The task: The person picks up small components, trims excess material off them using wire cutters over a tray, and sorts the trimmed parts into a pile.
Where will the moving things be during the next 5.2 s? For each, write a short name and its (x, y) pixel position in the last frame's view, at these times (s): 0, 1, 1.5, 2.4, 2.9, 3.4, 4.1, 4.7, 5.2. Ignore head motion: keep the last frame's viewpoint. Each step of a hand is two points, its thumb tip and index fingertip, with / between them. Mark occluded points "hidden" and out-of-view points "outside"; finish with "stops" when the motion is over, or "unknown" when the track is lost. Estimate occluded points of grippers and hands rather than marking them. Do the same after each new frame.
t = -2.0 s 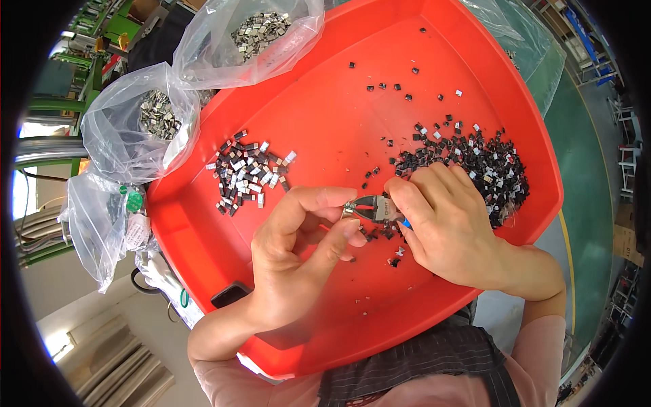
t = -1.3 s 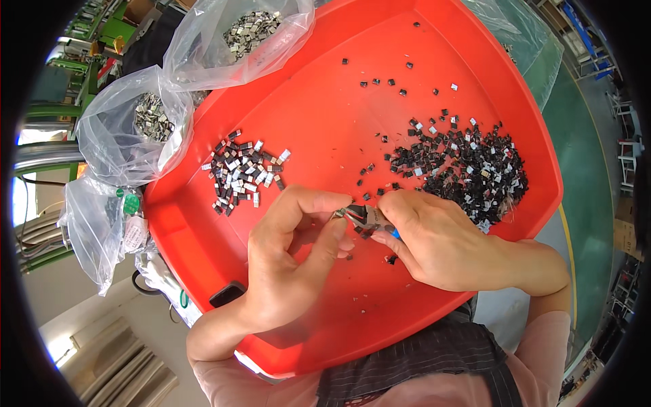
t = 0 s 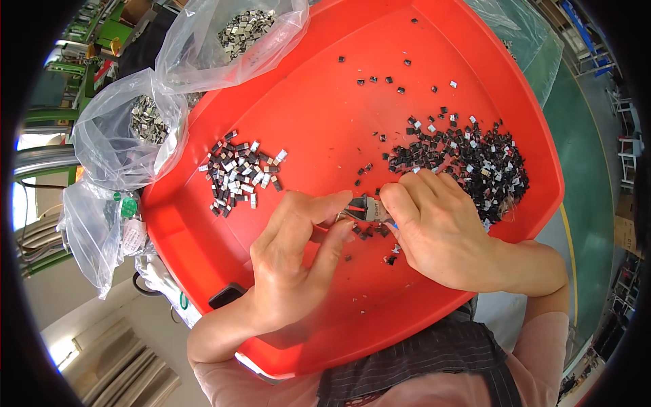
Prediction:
left hand: (343, 228)/(344, 201) (333, 222)/(335, 194) (341, 227)/(339, 198) (338, 231)/(337, 202) (335, 227)/(338, 201) (336, 230)/(339, 205) (329, 224)/(331, 196) (338, 231)/(335, 200) (329, 221)/(327, 192)
right hand: (399, 220)/(396, 205) (395, 219)/(392, 204) (401, 221)/(392, 202) (391, 223)/(390, 207) (404, 225)/(389, 200) (391, 220)/(390, 199) (373, 239)/(389, 223) (393, 217)/(387, 202) (379, 218)/(386, 208)

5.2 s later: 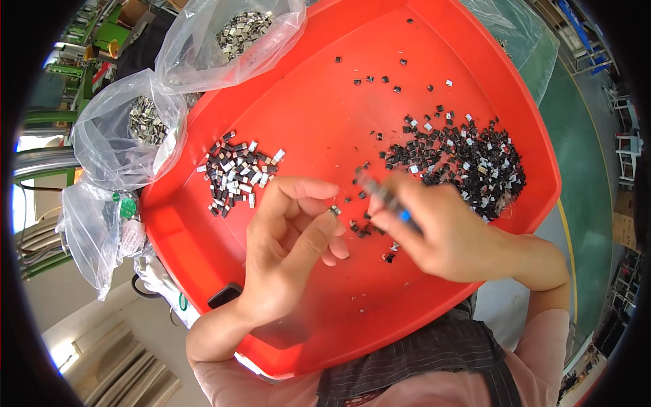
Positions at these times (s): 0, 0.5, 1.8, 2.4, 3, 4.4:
wire cutters with blue and black handles: (393, 205) (383, 226) (382, 226) (385, 226) (388, 234) (500, 214)
left hand: (328, 218)/(326, 190) (327, 217)/(324, 203) (329, 210)/(321, 200) (331, 214)/(330, 199) (321, 218)/(330, 216) (201, 142)/(200, 133)
right hand: (378, 216)/(385, 205) (369, 248)/(378, 235) (366, 251)/(377, 229) (369, 251)/(381, 233) (369, 272)/(375, 260) (484, 222)/(480, 190)

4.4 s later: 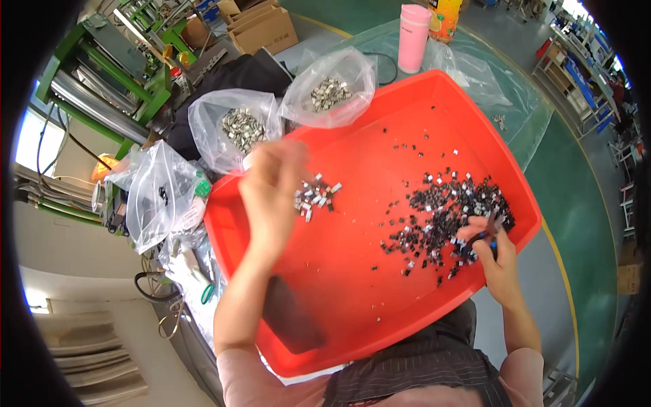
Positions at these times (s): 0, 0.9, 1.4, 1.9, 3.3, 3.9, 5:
wire cutters with blue and black handles: (489, 235) (464, 313) (404, 224) (408, 231) (408, 234) (406, 236) (398, 238)
small white-cased connector: hidden hidden (370, 212) (382, 215) (384, 215) (381, 214) (375, 217)
left hand: (294, 155)/(294, 149) (343, 198)/(335, 193) (362, 220)/(359, 209) (374, 225)/(371, 213) (375, 225)/(376, 215) (372, 220)/(372, 211) (369, 220)/(364, 213)
right hand: (477, 241)/(474, 220) (458, 349)/(437, 310) (396, 237)/(397, 213) (392, 246)/(389, 217) (393, 252)/(396, 222) (388, 248)/(399, 234) (388, 259)/(389, 244)

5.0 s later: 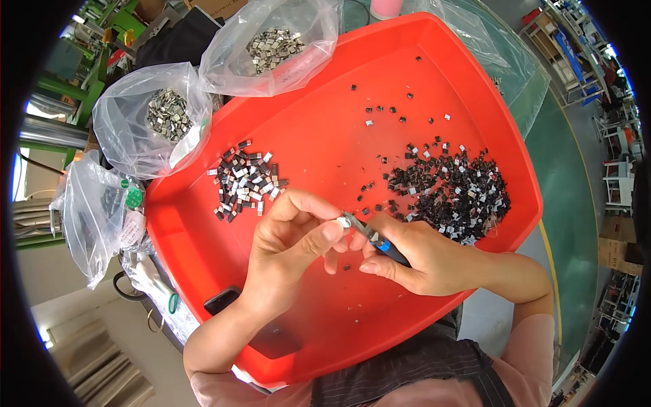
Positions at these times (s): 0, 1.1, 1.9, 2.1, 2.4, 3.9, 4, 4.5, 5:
wire cutters with blue and black handles: (376, 240) (380, 241) (381, 248) (379, 249) (386, 230) (384, 236) (384, 241) (382, 231) (382, 230)
small white-cased connector: (344, 222) (344, 223) (343, 231) (346, 235) (326, 223) (341, 236) (336, 236) (335, 230) (340, 231)
left hand: (336, 226)/(329, 217) (338, 227)/(331, 218) (327, 227)/(329, 207) (337, 237)/(355, 212) (330, 236)/(342, 204) (327, 241)/(342, 220) (326, 241)/(341, 221) (334, 240)/(343, 213) (331, 238)/(341, 212)
right hand: (364, 270)/(364, 246) (369, 271)/(376, 248) (371, 277)/(378, 251) (370, 281)/(378, 255) (375, 252)/(378, 220) (402, 235)/(388, 217) (394, 248)/(387, 231) (390, 239)/(380, 212) (392, 233)/(385, 212)

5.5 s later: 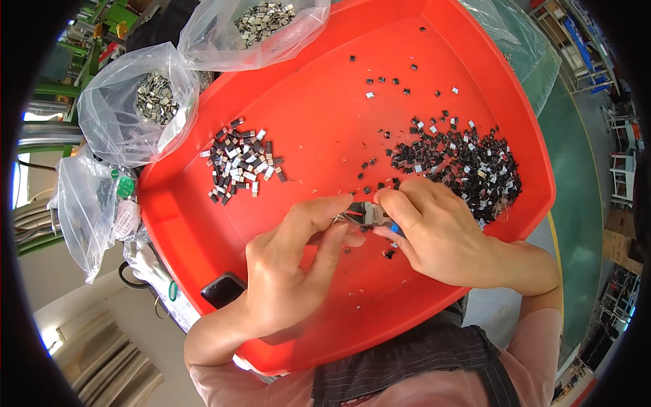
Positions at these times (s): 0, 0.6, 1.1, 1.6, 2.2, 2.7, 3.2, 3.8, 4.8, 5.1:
wire cutters with blue and black handles: (384, 218) (383, 214) (382, 225) (387, 242) (389, 239) (392, 238) (388, 234) (415, 197) (434, 196) (414, 207)
left hand: (326, 226)/(339, 196) (332, 224)/(340, 193) (335, 223)/(340, 197) (332, 228)/(352, 195) (336, 226)/(351, 209) (338, 228)/(333, 209) (337, 221)/(340, 173) (329, 218)/(330, 200) (272, 161)/(268, 155) (275, 162)/(263, 160)
right hand: (385, 228)/(392, 207) (387, 227)/(385, 198) (381, 240)/(387, 221) (381, 277)/(372, 252) (379, 271)/(381, 247) (381, 274)/(385, 262) (374, 268)/(382, 249) (406, 230)/(389, 230) (414, 238)/(395, 216) (396, 238)/(383, 215)

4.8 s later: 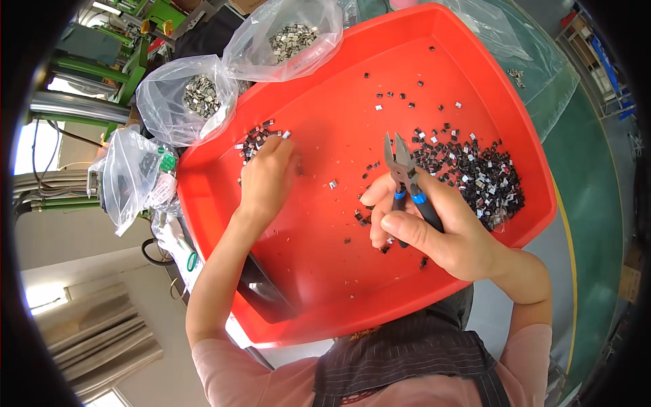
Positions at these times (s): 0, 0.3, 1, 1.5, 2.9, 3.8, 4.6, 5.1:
wire cutters with blue and black handles: (408, 188) (394, 199) (387, 211) (390, 211) (391, 220) (365, 218) (373, 217) (381, 222)
small black-cased connector: hidden hidden (348, 196) (350, 194) (347, 192) (334, 196) (334, 201) (338, 202)
left hand: (294, 159)/(292, 154) (294, 158)/(284, 156) (336, 207)/(330, 189) (344, 204)/(339, 189) (337, 199)/(341, 187) (330, 202)/(323, 190) (327, 209)/(324, 194) (328, 200)/(325, 196)
right hand: (386, 220)/(374, 202) (375, 222)/(369, 204) (367, 229)/(364, 190) (369, 231)/(367, 187) (373, 235)/(377, 214) (355, 243)/(356, 222) (360, 236)/(359, 216) (367, 240)/(367, 222)

